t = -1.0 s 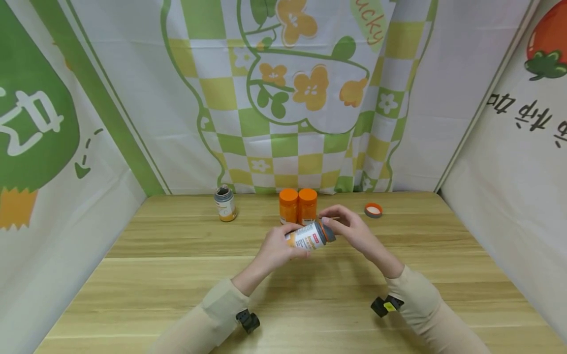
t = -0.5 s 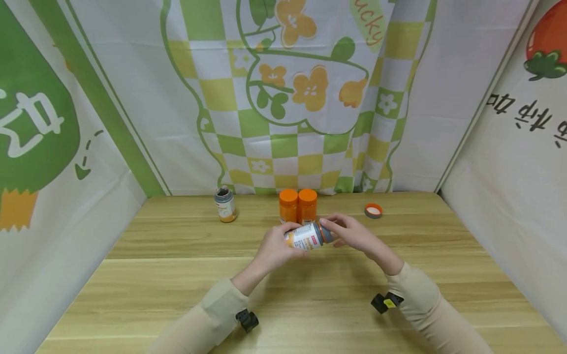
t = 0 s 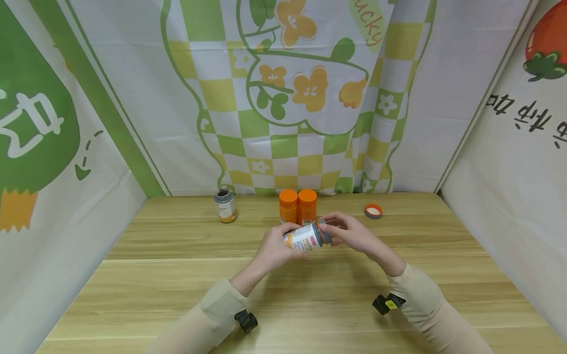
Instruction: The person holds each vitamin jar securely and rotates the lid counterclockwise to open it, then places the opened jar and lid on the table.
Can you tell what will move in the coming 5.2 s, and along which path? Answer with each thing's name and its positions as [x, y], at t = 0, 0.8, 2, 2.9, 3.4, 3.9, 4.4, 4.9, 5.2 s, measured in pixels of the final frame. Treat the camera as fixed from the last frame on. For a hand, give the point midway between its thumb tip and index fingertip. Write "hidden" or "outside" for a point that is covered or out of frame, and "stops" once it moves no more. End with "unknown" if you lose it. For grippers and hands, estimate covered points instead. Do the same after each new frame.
gray vitamin jar with white label: [304, 238] [304, 238] [298, 234] [279, 229] [269, 228] [261, 228] [252, 227] [244, 226] [239, 225]
gray and orange lid: [323, 231] [323, 231] [334, 225] [350, 226] [355, 226] [361, 226] [368, 229] [373, 229] [376, 229]
left hand: [297, 241] [298, 241] [291, 238] [274, 232] [264, 230] [258, 230] [248, 229] [240, 226] [236, 226]
right hand: [312, 223] [312, 227] [323, 220] [339, 222] [344, 222] [349, 221] [355, 224] [360, 225] [361, 226]

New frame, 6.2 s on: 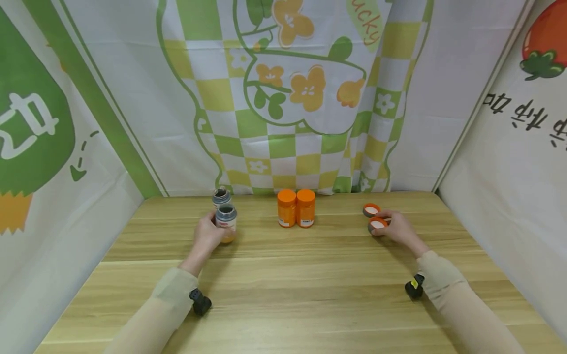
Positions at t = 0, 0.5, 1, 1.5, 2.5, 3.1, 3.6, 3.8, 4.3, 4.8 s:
left hand: [223, 223] [217, 221] [215, 220] [213, 221] [213, 222] [212, 222] [211, 226] [210, 226] [211, 231] [222, 230]
right hand: [364, 221] [365, 220] [365, 220] [364, 220] [365, 221] [366, 221] [372, 226] [375, 229] [375, 233] [370, 233]

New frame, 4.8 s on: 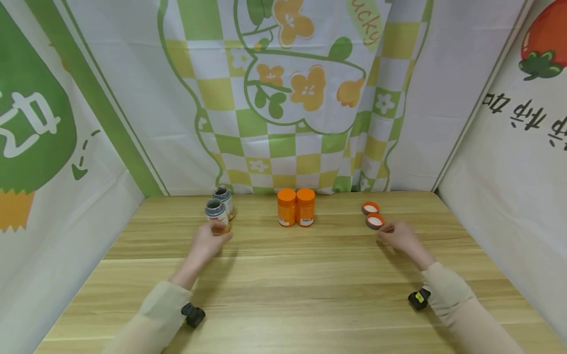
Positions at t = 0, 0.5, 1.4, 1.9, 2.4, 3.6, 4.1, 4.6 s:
left hand: [222, 229] [235, 223] [253, 215] [258, 212] [263, 211] [278, 208] stops
right hand: [369, 232] [358, 231] [342, 229] [337, 228] [332, 228] [325, 227] stops

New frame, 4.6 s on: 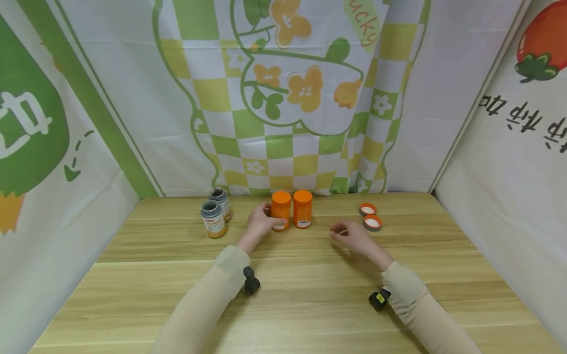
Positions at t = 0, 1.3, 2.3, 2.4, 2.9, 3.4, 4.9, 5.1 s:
orange vitamin jar: [281, 210] [282, 218] [292, 226] [293, 226] [297, 230] [303, 234] [306, 237] [306, 238]
left hand: [274, 213] [272, 221] [281, 230] [282, 231] [287, 235] [292, 238] [297, 242] [298, 243]
right hand: [322, 230] [317, 230] [310, 225] [309, 225] [307, 221] stops

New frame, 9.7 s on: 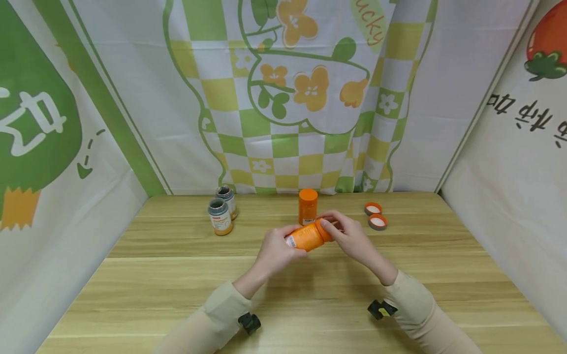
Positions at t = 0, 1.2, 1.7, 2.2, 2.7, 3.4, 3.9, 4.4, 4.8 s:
right hand: [310, 219] [309, 226] [313, 231] [310, 225] [310, 218] [314, 219] [314, 219] [314, 220] [313, 224]

